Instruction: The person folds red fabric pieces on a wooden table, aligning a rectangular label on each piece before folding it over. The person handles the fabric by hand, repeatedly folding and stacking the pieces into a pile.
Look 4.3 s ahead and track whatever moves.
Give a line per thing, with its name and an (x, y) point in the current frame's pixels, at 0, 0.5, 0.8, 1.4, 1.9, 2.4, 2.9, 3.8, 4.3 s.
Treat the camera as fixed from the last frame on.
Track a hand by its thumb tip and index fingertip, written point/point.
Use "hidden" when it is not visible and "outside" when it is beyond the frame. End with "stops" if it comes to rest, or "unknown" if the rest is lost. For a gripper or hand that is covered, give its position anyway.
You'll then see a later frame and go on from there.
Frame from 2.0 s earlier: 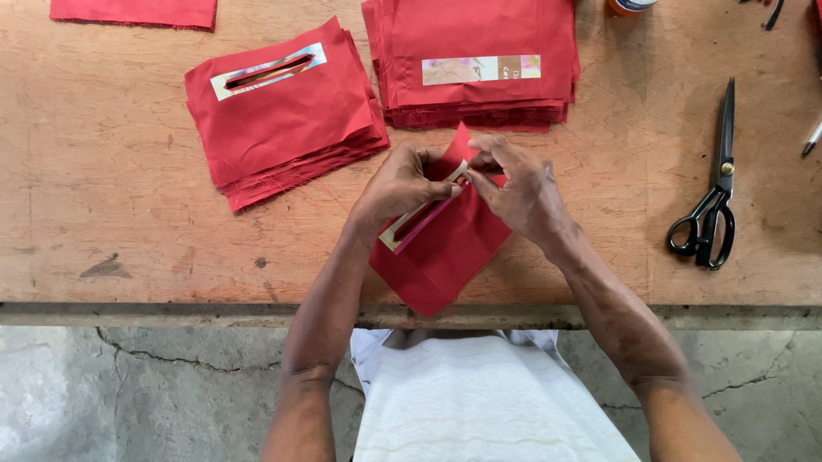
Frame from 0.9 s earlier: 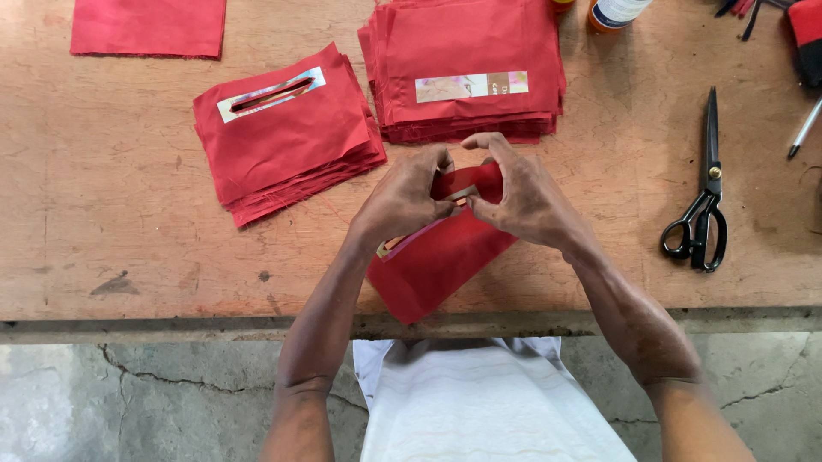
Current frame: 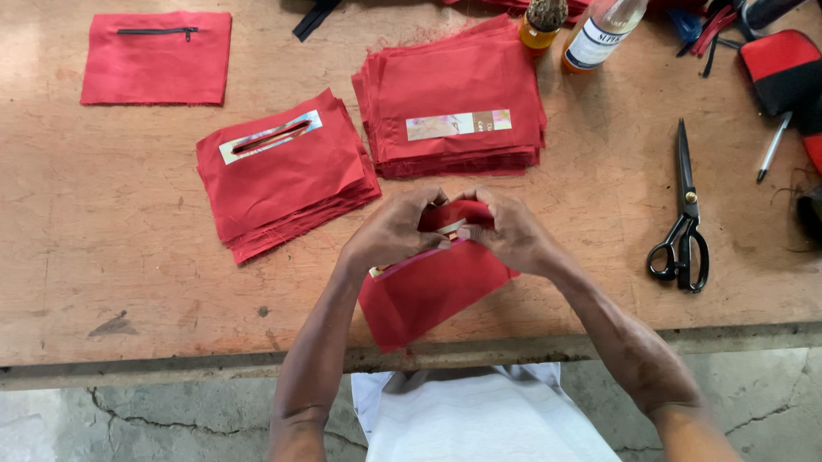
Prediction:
red fabric piece with pink-edged slit label: (433, 273) (429, 274) (424, 277) (432, 259) (425, 261) (427, 263) (433, 258) (455, 261) (445, 240)
left hand: (450, 243)/(443, 207) (441, 233)/(430, 199) (446, 235)/(436, 211) (444, 236)/(446, 215) (446, 231)/(446, 216) (445, 243)/(437, 237) (438, 251)/(433, 248) (384, 248)/(370, 210) (402, 250)/(391, 205)
right hand: (457, 229)/(451, 204) (451, 225)/(451, 215) (449, 228)/(451, 212) (457, 206)/(455, 189) (448, 214)/(449, 194) (451, 221)/(446, 191) (462, 221)/(447, 187) (528, 238)/(513, 212) (504, 225)/(504, 209)

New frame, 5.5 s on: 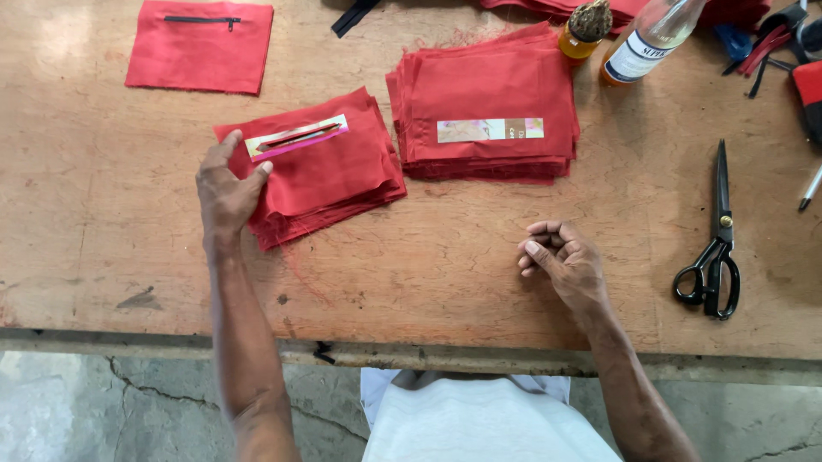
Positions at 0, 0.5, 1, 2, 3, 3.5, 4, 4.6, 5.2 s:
red fabric piece with brown and white label: (488, 101) (488, 101) (484, 102) (476, 107) (476, 103) (475, 101) (471, 105) (561, 68) (463, 210)
left hand: (270, 168)/(235, 132) (371, 137)/(336, 102) (367, 141)/(332, 109) (436, 174)/(436, 148) (433, 175)/(432, 149) (435, 179)/(439, 149) (434, 182)/(437, 155) (432, 182)/(432, 155) (450, 252)/(450, 251)
right hand: (531, 244)/(530, 233) (483, 202)/(487, 181) (448, 155)/(454, 146) (459, 121)/(458, 127) (449, 128)/(450, 129) (443, 141)/(447, 132) (438, 156)/(442, 148) (592, 17)/(594, 26) (442, 281)/(446, 267)

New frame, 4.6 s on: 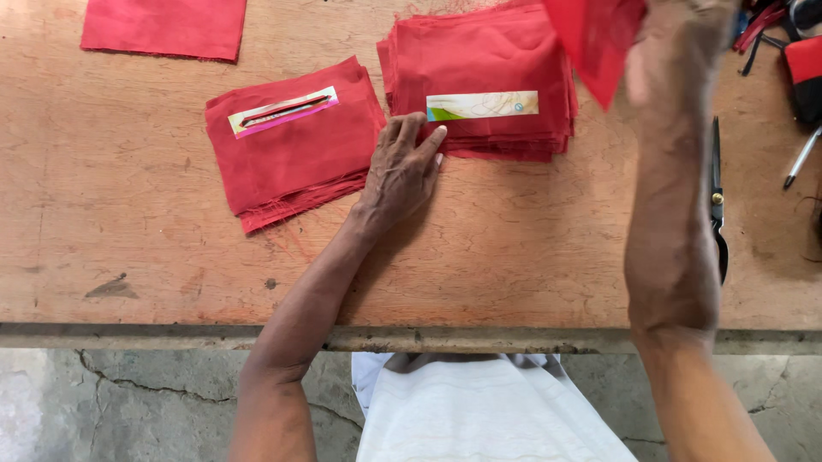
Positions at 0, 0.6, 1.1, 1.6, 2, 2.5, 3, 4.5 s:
red fabric piece with brown and white label: (597, 32) (484, 190) (475, 203) (476, 209) stops
left hand: (442, 155)/(444, 126) (460, 232)/(458, 230) (444, 247)/(428, 215) (376, 212)/(355, 167) (324, 186)/(312, 147) (442, 251)/(443, 239) (439, 251)/(442, 240) (434, 243)/(430, 236)
right hand: outside (454, 263)/(459, 247) (467, 242)/(461, 226) (464, 254)/(458, 241) (463, 251)/(459, 239) (462, 251)/(457, 238) (472, 250)/(456, 241) (466, 259)/(445, 245)

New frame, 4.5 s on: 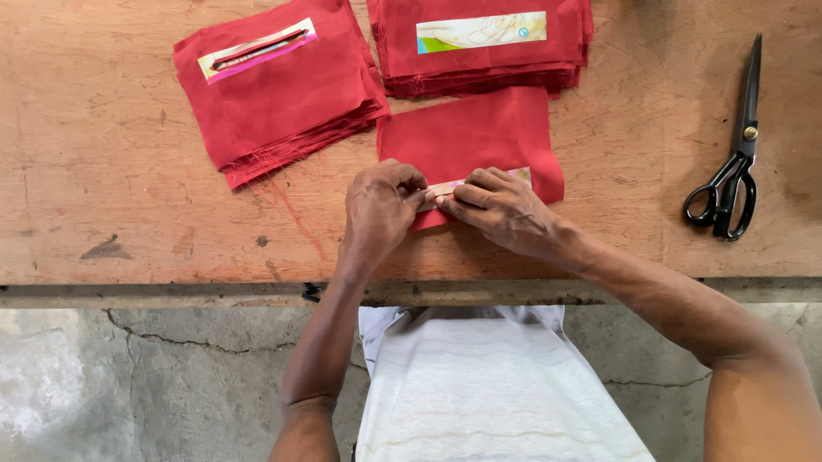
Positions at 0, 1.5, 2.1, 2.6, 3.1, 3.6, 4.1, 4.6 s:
left hand: (427, 195)/(422, 187) (422, 246)/(435, 202) (415, 250)/(437, 207) (419, 250)/(439, 207) (418, 250)/(439, 206) (419, 248)/(440, 209) (433, 242)/(430, 212) (435, 201)/(428, 188)
right hand: (463, 213)/(439, 198) (467, 215)/(449, 199) (478, 213)/(460, 196) (491, 207)/(471, 191) (510, 205)/(490, 186) (532, 200)/(517, 185) (539, 186)/(545, 176) (443, 205)/(448, 195)

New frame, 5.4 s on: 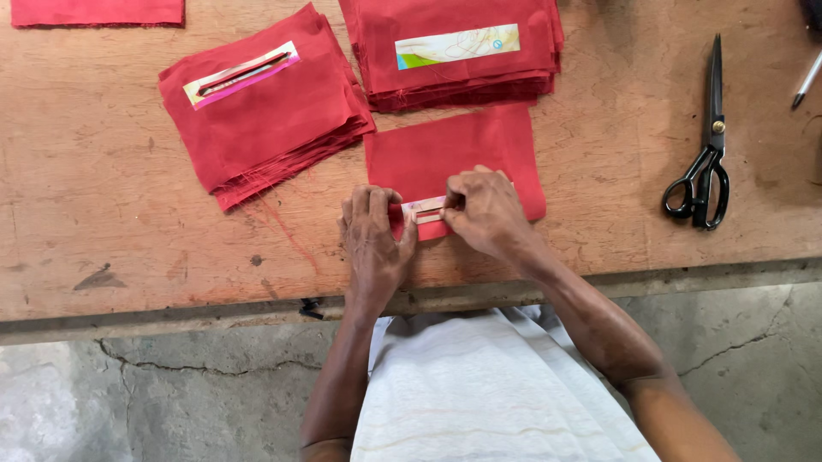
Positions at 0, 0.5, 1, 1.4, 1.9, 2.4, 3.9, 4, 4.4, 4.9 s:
red fabric piece with brown and white label: (453, 173) (451, 173) (476, 160) (493, 200) (482, 198) (490, 210) (471, 196) (469, 195) (458, 192) (456, 195)
left hand: (412, 216)/(396, 200) (407, 217)/(396, 200) (396, 231)/(398, 226) (462, 242)/(438, 208) (449, 223)/(420, 187) (432, 208)/(432, 184) (428, 215)/(401, 168) (420, 209)/(389, 165) (398, 202)/(358, 163) (397, 206)/(359, 165)
right hand: (447, 211)/(455, 212) (514, 200)/(517, 201) (511, 210)/(508, 187) (469, 300)/(464, 258) (507, 235)/(510, 195) (471, 272)/(460, 242) (489, 144)/(493, 120) (490, 143)/(494, 119) (502, 123)/(500, 109) (494, 126)/(496, 112)

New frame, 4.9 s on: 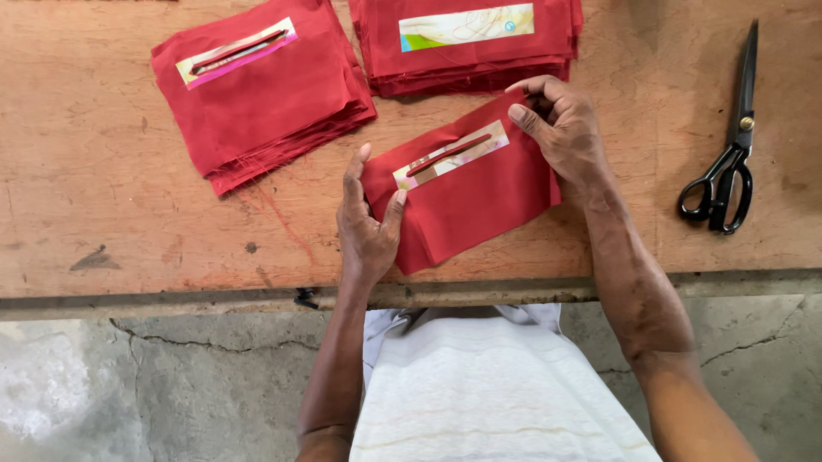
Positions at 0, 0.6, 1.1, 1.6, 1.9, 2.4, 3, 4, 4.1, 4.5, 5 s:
red fabric piece with brown and white label: (462, 182) (463, 181) (463, 185) (466, 201) stops
left hand: (401, 190)/(363, 146) (399, 192)/(370, 152) (409, 190)/(406, 175) (410, 196)/(406, 174) (412, 200)/(405, 166) (424, 196)/(424, 181) (423, 196)/(422, 183) (419, 204)/(424, 189) (419, 204)/(424, 188) (424, 179)/(414, 173) (422, 184)/(408, 166)
right hand: (508, 110)/(511, 94) (503, 122)/(513, 110) (514, 139)/(529, 115) (446, 189)/(446, 177) (450, 188)/(438, 179) (451, 189)/(436, 177) (456, 198)/(436, 182) (463, 205)/(443, 187) stops

